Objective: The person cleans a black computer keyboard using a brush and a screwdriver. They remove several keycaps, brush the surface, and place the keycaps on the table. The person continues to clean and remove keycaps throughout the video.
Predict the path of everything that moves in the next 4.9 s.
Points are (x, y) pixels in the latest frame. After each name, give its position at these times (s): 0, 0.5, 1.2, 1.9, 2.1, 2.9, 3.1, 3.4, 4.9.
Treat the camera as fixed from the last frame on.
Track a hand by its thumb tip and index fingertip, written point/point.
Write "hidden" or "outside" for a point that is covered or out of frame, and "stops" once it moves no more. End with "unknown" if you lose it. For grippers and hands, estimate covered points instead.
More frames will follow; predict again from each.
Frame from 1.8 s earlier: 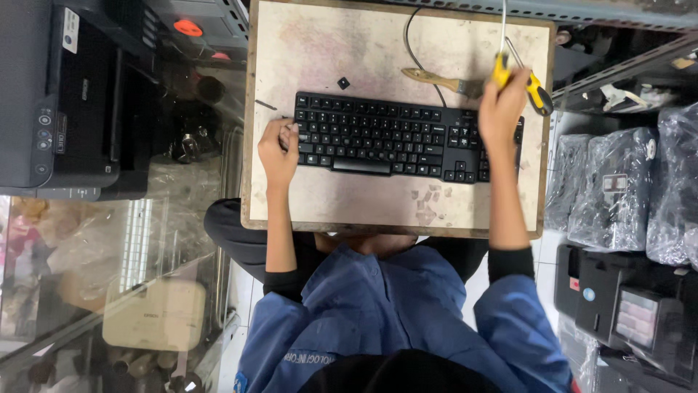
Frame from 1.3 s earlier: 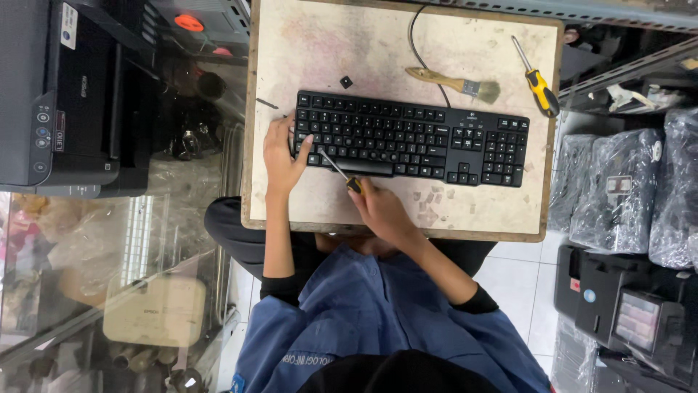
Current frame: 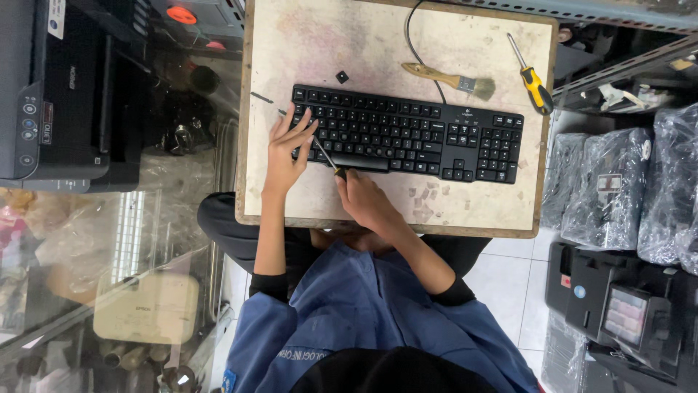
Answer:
yellow and black screwdriver: (337, 170) (349, 181) (354, 180) (361, 180) (362, 180) (443, 124) stops
black keycap: hidden hidden hidden hidden hidden hidden (308, 143) (287, 114) (304, 71)
left hand: (312, 136)/(321, 123) (312, 148)/(321, 134) (324, 148)/(335, 135) (331, 148)/(343, 134) (331, 148)/(343, 134) (311, 139)/(306, 148) (312, 140)/(304, 146) (292, 110)/(292, 119) (324, 147)/(316, 145)
right hand: (340, 178)/(350, 180) (352, 188)/(356, 199) (357, 185)/(360, 201) (362, 186)/(367, 192) (360, 188)/(368, 191) (342, 152)/(341, 134) (326, 148)/(325, 136) stops

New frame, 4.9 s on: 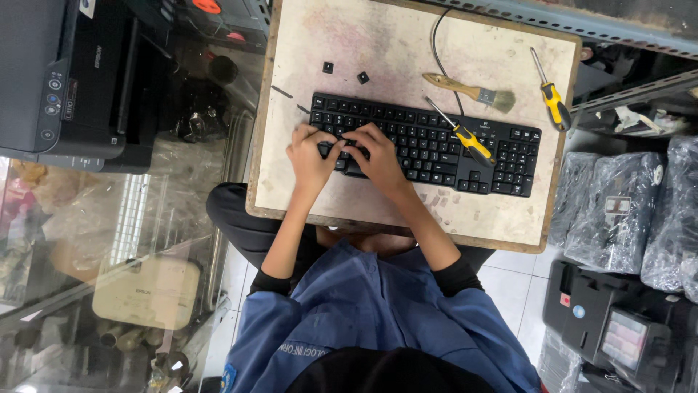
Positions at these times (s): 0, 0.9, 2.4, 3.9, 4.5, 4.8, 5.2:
yellow and black screwdriver: (461, 132) (461, 132) (461, 132) (397, 199) (397, 192) stops
black keycap: (363, 77) (363, 77) (349, 71) stops
black keycap: (339, 143) (347, 69) stops
left hand: (341, 146)/(333, 143) (351, 77)/(353, 62) (347, 77)/(341, 56) (377, 167)/(377, 158) (370, 155)/(379, 143) stops
right hand: (346, 144)/(344, 137) (352, 151)/(350, 142) (366, 86)/(358, 78) (393, 210)/(404, 214) (391, 202)/(403, 214) (389, 195)/(397, 211) (401, 197)/(399, 220)

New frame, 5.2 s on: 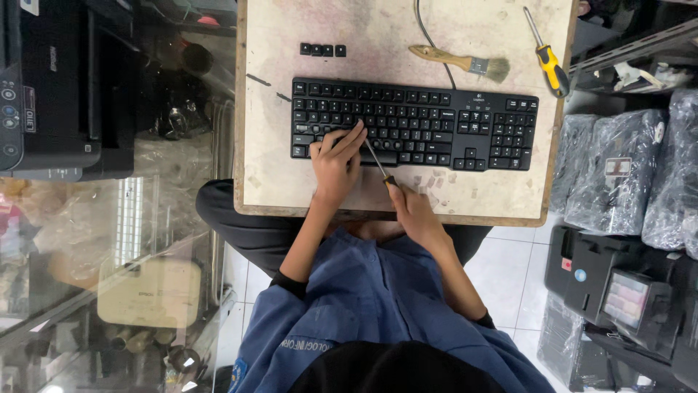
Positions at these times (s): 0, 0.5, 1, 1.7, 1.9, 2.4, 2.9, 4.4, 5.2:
yellow and black screwdriver: (389, 179) (387, 176) (393, 177) (516, 50) stops
black keycap: hidden hidden hidden hidden hidden (353, 105) (352, 39) (351, 49) (346, 53)
left hand: (353, 142)/(367, 131) (371, 136)/(374, 126) (367, 134)/(370, 119) (365, 126)/(358, 131) (368, 130)/(362, 127) (349, 107)/(357, 97) (345, 36)/(358, 32) (346, 62)/(348, 36) (344, 63)/(347, 49)
right hand: (392, 183)/(392, 205) (389, 184)/(393, 200) (399, 186)/(401, 217) (401, 125)/(403, 109) (379, 135)/(376, 124) (372, 135)/(365, 131) (395, 121)/(386, 123) (380, 125)/(387, 113) (380, 124)/(386, 112)

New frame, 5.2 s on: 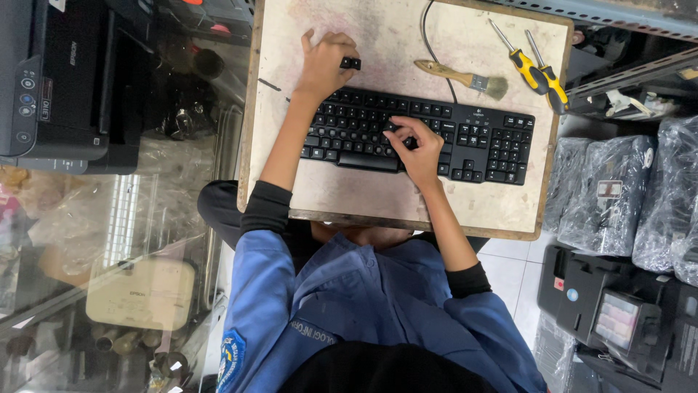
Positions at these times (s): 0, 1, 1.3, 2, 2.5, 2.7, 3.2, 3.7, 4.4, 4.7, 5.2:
yellow and black screwdriver: (518, 58) (518, 58) (518, 58) (546, 55) (423, 185) (423, 185) (414, 180) (424, 188) (419, 181) (421, 182) (433, 188)
black keycap: (389, 127) (367, 65) stops
left hand: (353, 74)/(357, 61) (357, 76)/(358, 54) (358, 77)/(358, 52) (361, 60)/(347, 12) (394, 137)/(399, 119) (387, 140)/(396, 128) (393, 145)/(396, 140) (395, 146)/(400, 130) (401, 144)/(402, 137) stops
right hand: (386, 132)/(392, 120) (365, 71)/(367, 50) (365, 66)/(372, 40) (531, 67)/(542, 55) (408, 193)/(414, 194) (411, 199)/(421, 201) (408, 189)/(404, 198) (420, 199)/(424, 201) (408, 196)/(427, 189) (414, 188)/(418, 190) (427, 197)/(436, 189)

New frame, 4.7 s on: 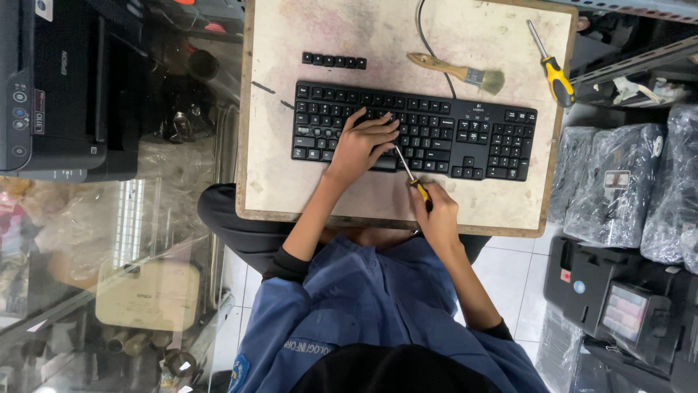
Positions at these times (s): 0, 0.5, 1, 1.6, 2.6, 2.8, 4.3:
yellow and black screwdriver: (417, 184) (430, 190) (427, 186) (436, 188) (490, 147) stops
black keycap: hidden hidden hidden hidden (373, 104) (376, 71) (372, 66)
left hand: (397, 144)/(399, 136) (397, 144)/(400, 135) (396, 145)/(401, 135) (407, 156)/(416, 126) (375, 109)/(374, 101) (374, 78)/(375, 67) (372, 73)/(379, 52)
right hand: (412, 187)/(416, 190) (425, 196)/(434, 188) (424, 191)/(430, 181) (432, 194)/(444, 191) (398, 146)/(398, 137) (394, 145)/(397, 137) (410, 97)/(408, 97)

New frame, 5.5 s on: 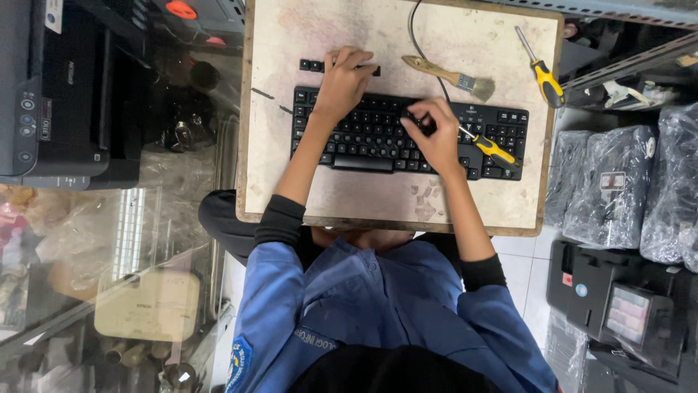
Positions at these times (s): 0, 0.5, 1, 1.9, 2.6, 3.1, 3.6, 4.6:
yellow and black screwdriver: (481, 142) (481, 142) (481, 142) (481, 142) (481, 142) (491, 147) (429, 195) (428, 192)
wooden-handled paintbrush: (449, 76) (449, 76) (449, 76) (448, 68) (471, 54) (475, 64) stops
black keycap: (407, 115) (387, 70) stops
left hand: (365, 76)/(376, 68) (365, 77)/(376, 69) (364, 73)/(375, 65) (365, 69)/(367, 69) (363, 69)/(365, 70) (407, 118)/(404, 92) (399, 181)/(422, 120) (411, 152)/(419, 147)
right hand: (403, 119)/(408, 110) (387, 76)/(388, 66) (382, 78)/(386, 63) (422, 55)/(410, 38) (476, 65)/(479, 45) (485, 156)/(497, 146) (425, 205)/(433, 207) (418, 196)/(423, 205)

